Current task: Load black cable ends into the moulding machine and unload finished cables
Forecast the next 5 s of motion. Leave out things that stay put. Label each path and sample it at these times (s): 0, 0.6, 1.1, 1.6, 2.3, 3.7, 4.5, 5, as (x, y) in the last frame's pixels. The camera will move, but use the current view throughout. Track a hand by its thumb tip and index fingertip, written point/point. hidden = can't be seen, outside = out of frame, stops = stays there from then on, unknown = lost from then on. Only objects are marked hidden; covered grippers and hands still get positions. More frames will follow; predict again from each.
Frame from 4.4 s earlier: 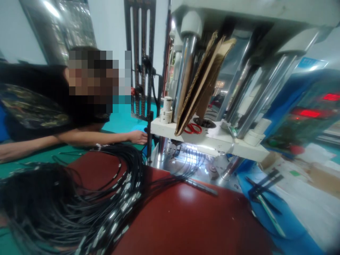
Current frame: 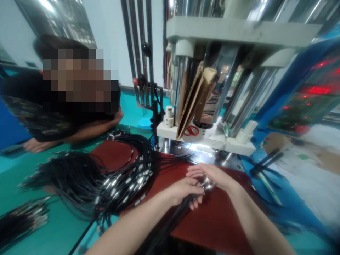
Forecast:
slotted metal fixture bar: hidden hidden hidden (202, 167) (208, 184) (219, 189) (217, 187) (215, 188)
small bunch of black cables: (178, 214) hidden hidden (179, 198) (178, 223) (188, 231) (184, 227) (183, 230)
left hand: (206, 191)/(203, 195) (212, 191)/(210, 195) unknown
right hand: (198, 163)/(188, 169) (198, 177)/(205, 184) unknown

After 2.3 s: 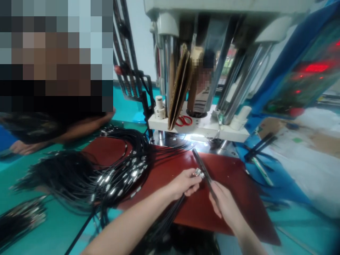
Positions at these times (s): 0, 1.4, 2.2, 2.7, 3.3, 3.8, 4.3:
slotted metal fixture bar: (204, 172) (216, 176) (213, 174) (211, 175) (211, 174) (210, 177) (210, 177)
small bunch of black cables: (173, 210) (183, 216) (179, 213) (179, 215) (182, 211) stops
left hand: (204, 177)/(201, 180) (218, 195)/(214, 196) (207, 175)/(204, 180) (211, 187)/(210, 190) (204, 172)/(199, 175) (212, 185)/(206, 185) (207, 174)/(203, 179)
right hand: (212, 181)/(211, 193) (222, 190)/(216, 180) (221, 189)/(216, 181) (218, 190)/(214, 181) stops

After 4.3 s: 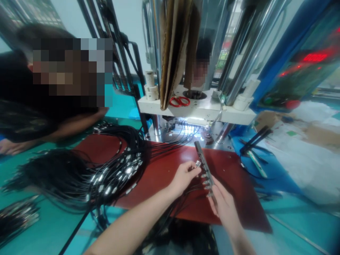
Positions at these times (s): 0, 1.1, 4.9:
slotted metal fixture bar: (186, 124) (186, 124) (188, 132)
small bunch of black cables: (164, 149) (164, 149) (185, 155)
left hand: (202, 169)/(198, 173) (193, 159)/(188, 165) (195, 147)/(202, 152)
right hand: (212, 184)/(208, 175) (211, 184)/(207, 176) (206, 126)/(203, 129)

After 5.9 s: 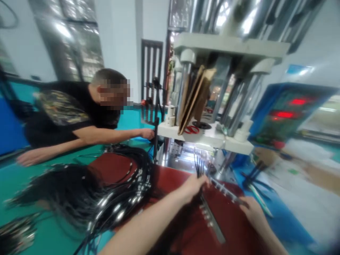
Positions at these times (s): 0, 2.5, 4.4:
slotted metal fixture bar: (212, 218) (216, 199) hidden
slotted metal fixture bar: (225, 191) (218, 187) (218, 187)
small bunch of black cables: (191, 228) (196, 246) (194, 186)
left hand: (207, 176)/(208, 185) outside (199, 169)/(199, 171)
right hand: (243, 202)/(238, 199) (242, 218)/(232, 210) unknown

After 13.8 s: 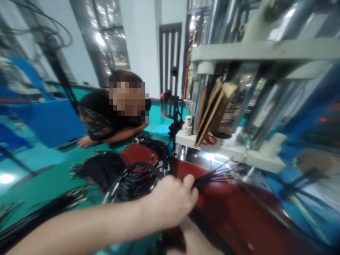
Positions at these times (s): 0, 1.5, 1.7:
small bunch of black cables: (194, 212) (191, 203) (195, 201)
left hand: (186, 200)/(186, 198) (247, 216)/(243, 228) (242, 215)/(240, 218)
right hand: (179, 231)/(175, 214) (226, 194)/(218, 181) (240, 189)/(233, 181)

